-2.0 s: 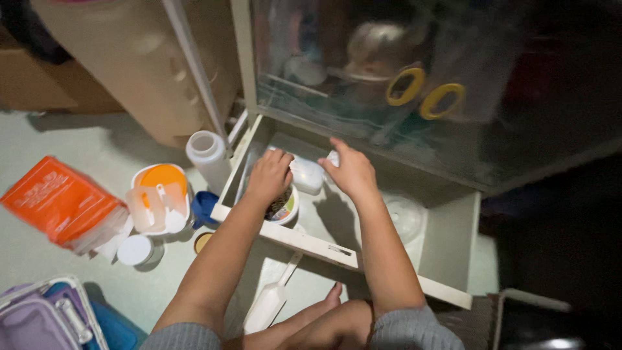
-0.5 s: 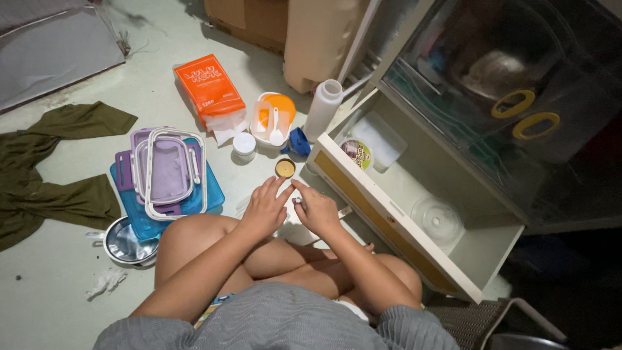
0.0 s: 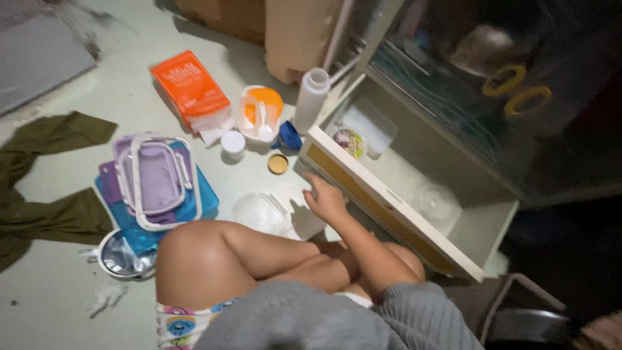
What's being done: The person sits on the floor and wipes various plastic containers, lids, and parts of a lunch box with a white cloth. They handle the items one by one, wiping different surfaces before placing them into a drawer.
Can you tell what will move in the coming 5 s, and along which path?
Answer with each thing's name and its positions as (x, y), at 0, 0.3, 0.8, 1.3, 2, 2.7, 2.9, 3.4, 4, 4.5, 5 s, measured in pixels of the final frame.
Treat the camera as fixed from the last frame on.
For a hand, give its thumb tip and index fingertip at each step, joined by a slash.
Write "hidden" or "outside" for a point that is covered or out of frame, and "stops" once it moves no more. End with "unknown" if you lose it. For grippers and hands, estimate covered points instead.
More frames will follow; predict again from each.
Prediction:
small white wiping cloth: hidden hidden hidden hidden hidden hidden hidden hidden (273, 221) (279, 180) (280, 201)
white oval lunch box container: (259, 116) (259, 116) (259, 116) (259, 116) (259, 116) (259, 116) (254, 132) (256, 164) (250, 171) (267, 165) (259, 156)
round orange lid: (263, 104) (263, 104) (263, 104) (263, 104) (263, 104) (263, 104) (258, 120) (254, 148) (264, 163) (270, 163) (260, 173)
small translucent rectangular lunch box insert: (258, 117) (258, 117) (258, 117) (258, 117) (258, 117) (258, 117) (252, 128) (253, 163) (259, 181) (253, 187) (258, 200)
small white plastic spoon: (264, 124) (264, 124) (264, 124) (264, 124) (256, 126) (242, 131) (241, 137) (245, 173) (248, 197) (237, 211) (237, 211)
left hand: (269, 198)/(271, 184) (275, 185)/(276, 172) (271, 149)/(266, 143) (241, 135)/(235, 130) (212, 144)/(214, 129) (218, 147)/(216, 128) (220, 144)/(215, 126) (226, 134)/(226, 138) (236, 151)/(232, 142) (255, 170)/(257, 150) (246, 144)/(241, 126)
right hand: (304, 192)/(304, 172) (297, 201)/(294, 187) (278, 164)/(277, 154) (263, 127)/(273, 131) (260, 132)/(262, 132) (243, 141)/(251, 137) (251, 155)/(255, 150) (267, 188)/(257, 178) (264, 220)/(265, 210) (264, 184)/(287, 156) (269, 184)/(277, 184)

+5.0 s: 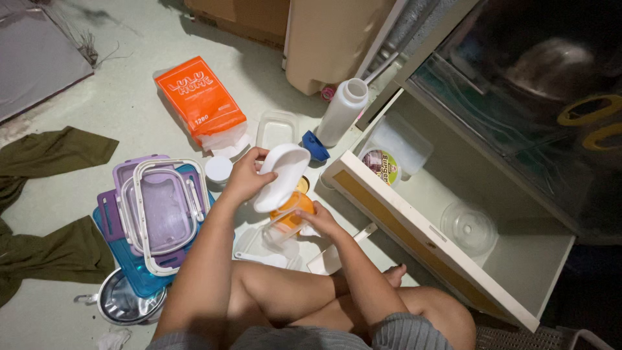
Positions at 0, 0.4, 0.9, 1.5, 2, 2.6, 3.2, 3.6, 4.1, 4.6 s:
small white wiping cloth: (307, 229) (319, 213) (320, 173) hidden hidden hidden (356, 202) (335, 219) (348, 211) (361, 201)
white oval lunch box container: (282, 178) (276, 180) (299, 187) (328, 228) (325, 199) (320, 203) (325, 211) (316, 201) (318, 200) (329, 199)
left hand: (275, 176)/(269, 156) (271, 165)/(263, 151) (280, 175)/(288, 153) (315, 192)/(321, 178) (303, 180)/(304, 157) (300, 175)/(301, 155) (312, 185)/(312, 162) (305, 177)/(300, 153) (298, 174)/(293, 153) (291, 169)/(298, 164)
right hand: (296, 212)/(303, 209) (305, 214)/(322, 193) (332, 184)/(336, 166) (329, 226)/(317, 207) (313, 241)/(306, 231) (307, 259)/(295, 241) (364, 198)/(360, 194) (308, 245)/(310, 217) (318, 237)/(316, 207) (346, 209)/(347, 195)

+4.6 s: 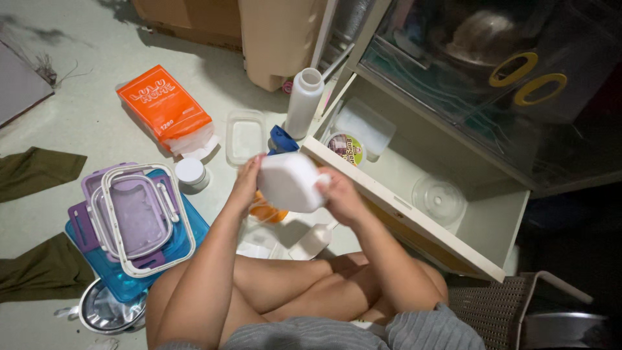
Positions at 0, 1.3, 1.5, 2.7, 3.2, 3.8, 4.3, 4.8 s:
small white wiping cloth: (323, 181) (402, 164) (473, 167) (437, 167) (420, 190) (408, 175) (326, 201) (287, 219)
white oval lunch box container: (291, 182) (353, 181) (426, 169) (414, 155) (388, 179) (380, 185) stops
left hand: (255, 160)/(263, 155) (305, 154)/(316, 156) (376, 149)/(368, 134) (387, 165)/(386, 164) (387, 167)/(386, 165) (380, 171)/(382, 168) (241, 216)/(240, 212) (188, 209)/(178, 199)
right hand: (309, 190)/(309, 177) (392, 168)/(389, 154) (463, 163)/(460, 157) (437, 160)/(437, 168) (415, 182)/(417, 178) (404, 178)/(410, 177) (320, 203)/(326, 200) (282, 223)/(281, 213)

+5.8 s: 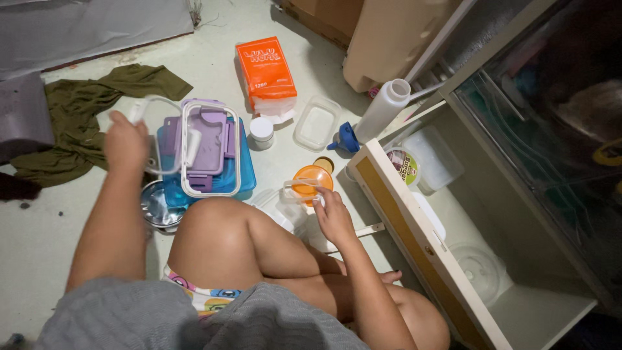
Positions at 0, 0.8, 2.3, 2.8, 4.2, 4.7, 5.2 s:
small white wiping cloth: (319, 199) (392, 179) (317, 195) (320, 202) (354, 181) (280, 197) (282, 197)
clear lunch box lid with white rim and clips: (161, 136) (340, 161) (338, 167) (342, 167) (330, 153) (311, 169) (321, 169)
left hand: (140, 123)/(118, 120) (319, 137)/(319, 144) (320, 145)/(317, 147) (321, 147)/(320, 150) (305, 131)/(311, 141) (334, 172)/(342, 190) (336, 188)/(342, 200)
right hand: (316, 203)/(320, 189) (387, 183)/(396, 171) (315, 204)/(314, 195) (325, 207)/(319, 199) (363, 201)/(351, 186) (286, 204)/(281, 195) (289, 205)/(283, 196)

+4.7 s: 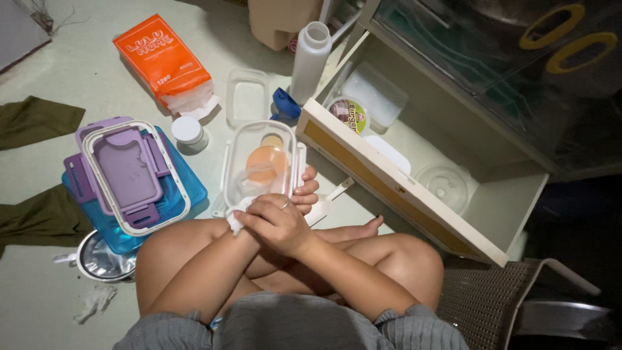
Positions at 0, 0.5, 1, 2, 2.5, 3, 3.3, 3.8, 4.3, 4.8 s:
small white wiping cloth: (238, 216) (241, 214) (281, 182) (358, 135) (407, 136) (494, 143) (471, 142) (432, 144) (424, 151) (421, 153)
clear lunch box lid with white rim and clips: (261, 167) (273, 158) (274, 152) (321, 182) (387, 148) (455, 136) (426, 149) (395, 154) (397, 160) (391, 154)
left hand: (287, 161)/(302, 177) (296, 171)/(306, 181) (303, 180)/(315, 174) (302, 163)/(302, 166) (371, 140)/(357, 127) (424, 152)/(429, 150) (410, 119)/(408, 116) stops
right hand: (248, 220)/(239, 215) (252, 217)/(242, 212) (293, 190)/(289, 179) (355, 142)/(355, 132) (426, 126)/(397, 142) (476, 142)/(474, 132) (456, 145)/(456, 135) (418, 149)/(416, 141) (414, 160)/(425, 147) (406, 159)/(418, 161)

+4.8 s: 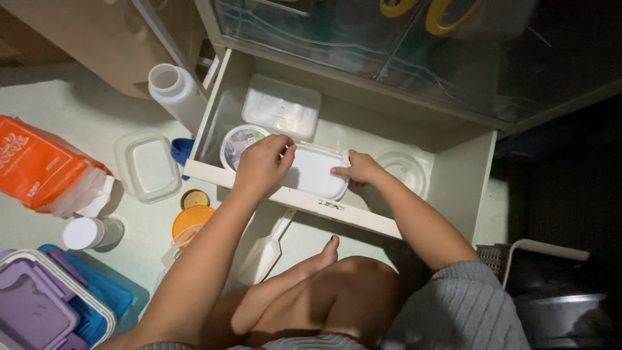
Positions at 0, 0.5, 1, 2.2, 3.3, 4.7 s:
small white wiping cloth: (346, 157) (331, 150) (296, 167) (240, 236) (175, 246) (216, 256)
round orange lid: (193, 225) (193, 225) (193, 225) (193, 225) (185, 263) (156, 247)
small translucent rectangular lunch box insert: (182, 245) (182, 245) hidden (193, 248) (123, 287) (123, 287)
left hand: (292, 148)/(289, 147) (285, 143)/(282, 142) (206, 265)/(202, 256) (179, 235)/(173, 232) (143, 244)/(175, 228) (152, 266)/(161, 244)
right hand: (332, 172)/(349, 165) (338, 160)/(323, 142) (308, 172)/(289, 153) (246, 247)/(242, 225) (186, 251)/(174, 244) (208, 244)/(206, 240)

